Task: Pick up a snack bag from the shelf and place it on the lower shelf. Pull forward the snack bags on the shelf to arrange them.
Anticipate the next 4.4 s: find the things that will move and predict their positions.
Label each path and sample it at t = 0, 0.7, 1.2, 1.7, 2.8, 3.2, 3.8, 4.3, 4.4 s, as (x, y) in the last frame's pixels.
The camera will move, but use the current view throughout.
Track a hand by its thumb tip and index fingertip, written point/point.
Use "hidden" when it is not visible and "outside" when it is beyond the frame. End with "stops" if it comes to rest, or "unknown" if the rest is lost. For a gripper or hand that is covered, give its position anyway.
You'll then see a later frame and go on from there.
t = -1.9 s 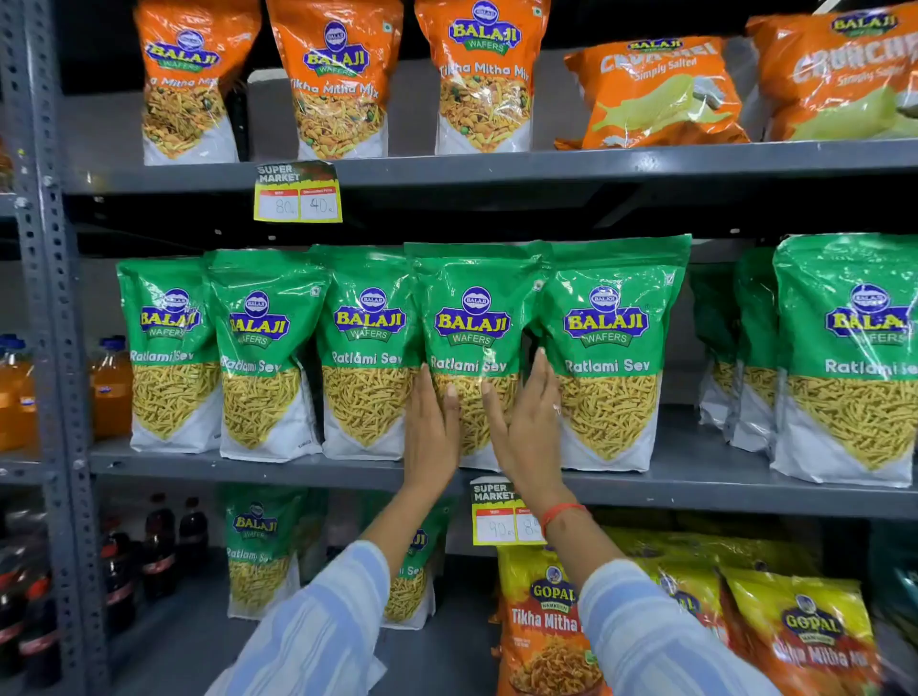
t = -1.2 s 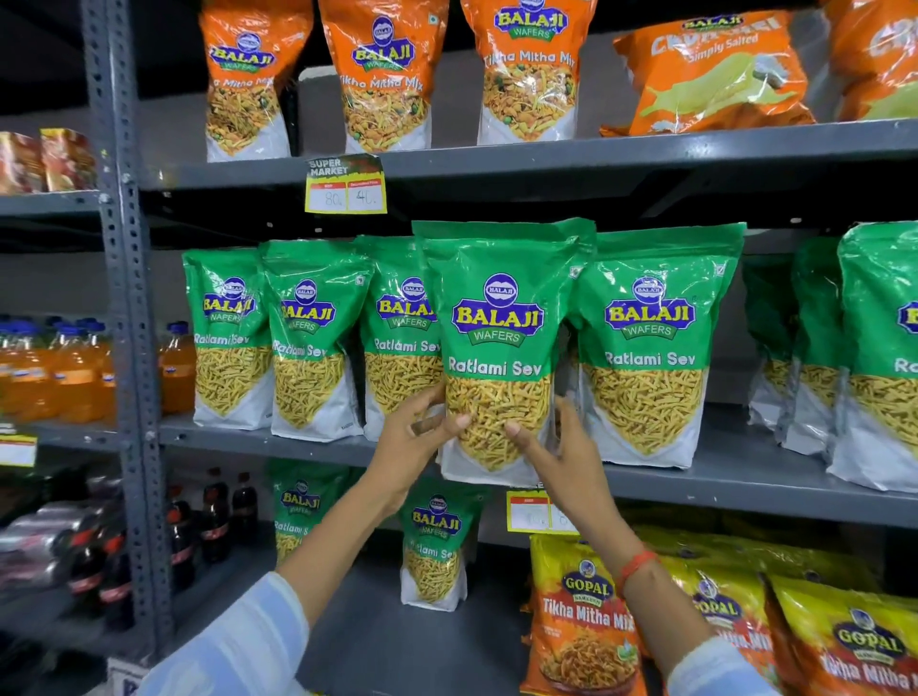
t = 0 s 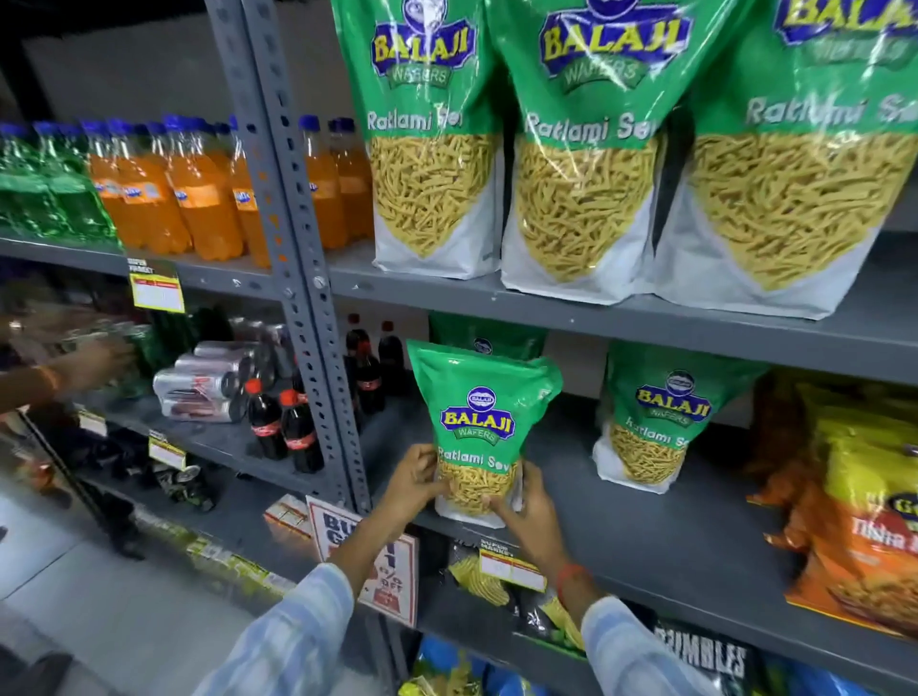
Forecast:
green Balaji Ratlami Sev bag: (479, 433) (455, 425) stops
green Balaji Ratlami Sev bag: (595, 122) (595, 122) (595, 122) (597, 108) (651, 480) (675, 484) (674, 480) (702, 476) (702, 476)
left hand: (446, 496)/(439, 462) (433, 464)/(392, 420) (533, 237)/(475, 166) (555, 197)/(516, 187) (620, 544)/(597, 498) (653, 542)/(618, 497) (652, 543)/(614, 495) (538, 322)/(513, 287) (484, 244)/(461, 209)
right hand: (486, 501)/(512, 464) (475, 463)/(511, 433) (601, 266)/(618, 230) (596, 202)/(639, 171) (646, 566)/(670, 516) (686, 560)/(701, 513) (681, 563)/(710, 510) (689, 379)/(708, 343) (633, 289)/(660, 246)

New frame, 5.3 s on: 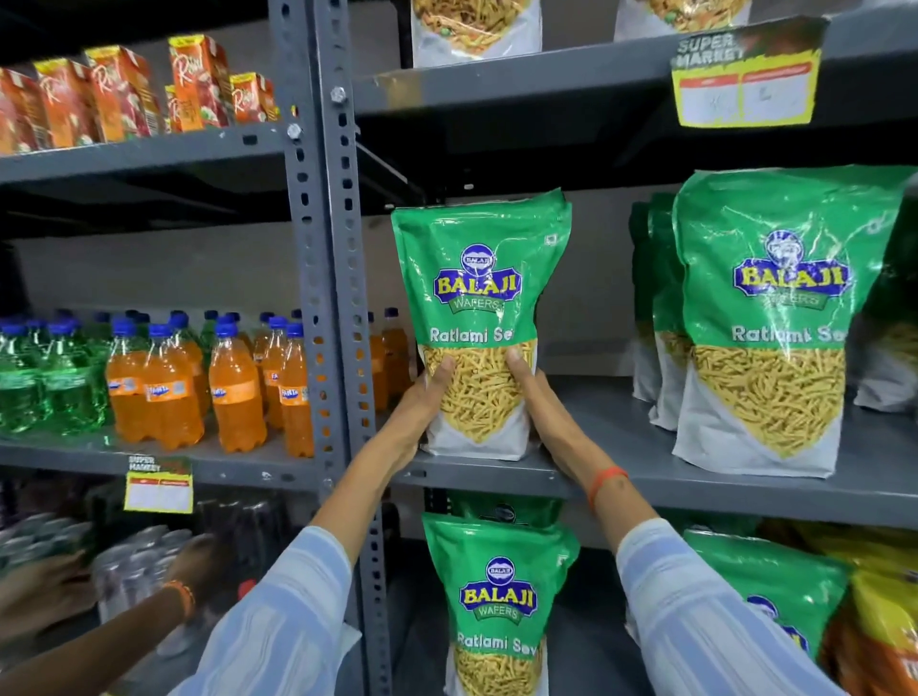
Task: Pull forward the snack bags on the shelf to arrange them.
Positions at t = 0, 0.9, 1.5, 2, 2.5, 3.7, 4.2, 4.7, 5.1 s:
green Balaji Ratlami Sev bag: (480, 327) (462, 330) (462, 330) (462, 330) (462, 330) (462, 330) (462, 330) hidden hidden
left hand: (458, 356)/(462, 356) (754, 347)/(646, 301) (778, 354)/(734, 371) (781, 353)/(726, 360) outside/(837, 269) outside outside outside outside
right hand: (498, 350)/(490, 341) (817, 339)/(874, 289) (847, 379)/(763, 350) (836, 375)/(766, 347) outside outside outside outside outside

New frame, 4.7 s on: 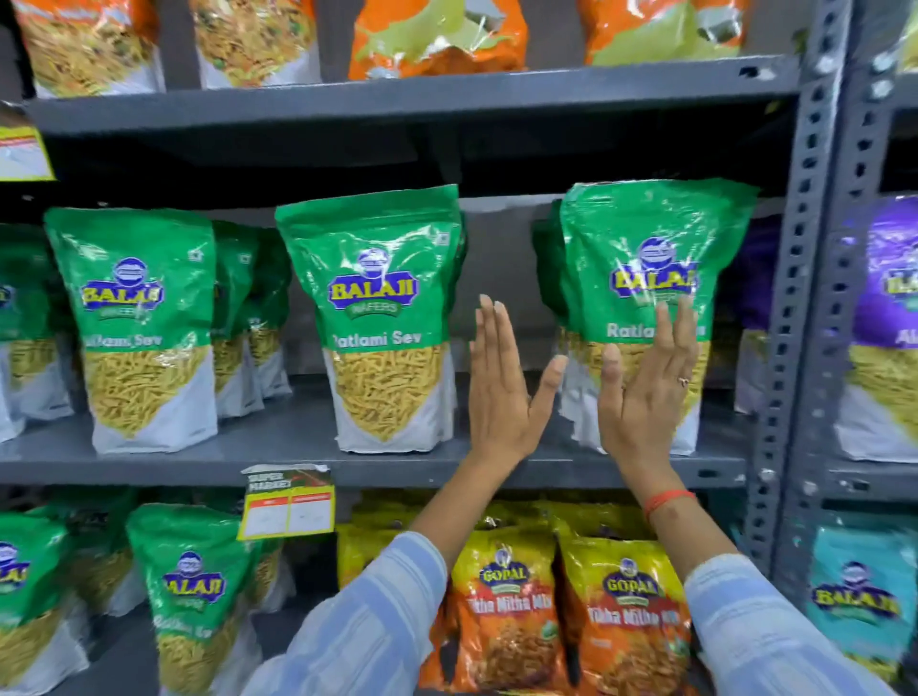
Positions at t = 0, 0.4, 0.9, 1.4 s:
left hand: (559, 357)/(495, 305) (635, 361)/(572, 356) (635, 355)/(604, 362) (609, 341)/(547, 340)
right hand: (614, 340)/(661, 304) (672, 355)/(663, 340) (681, 369)/(638, 356) (644, 342)/(707, 300)

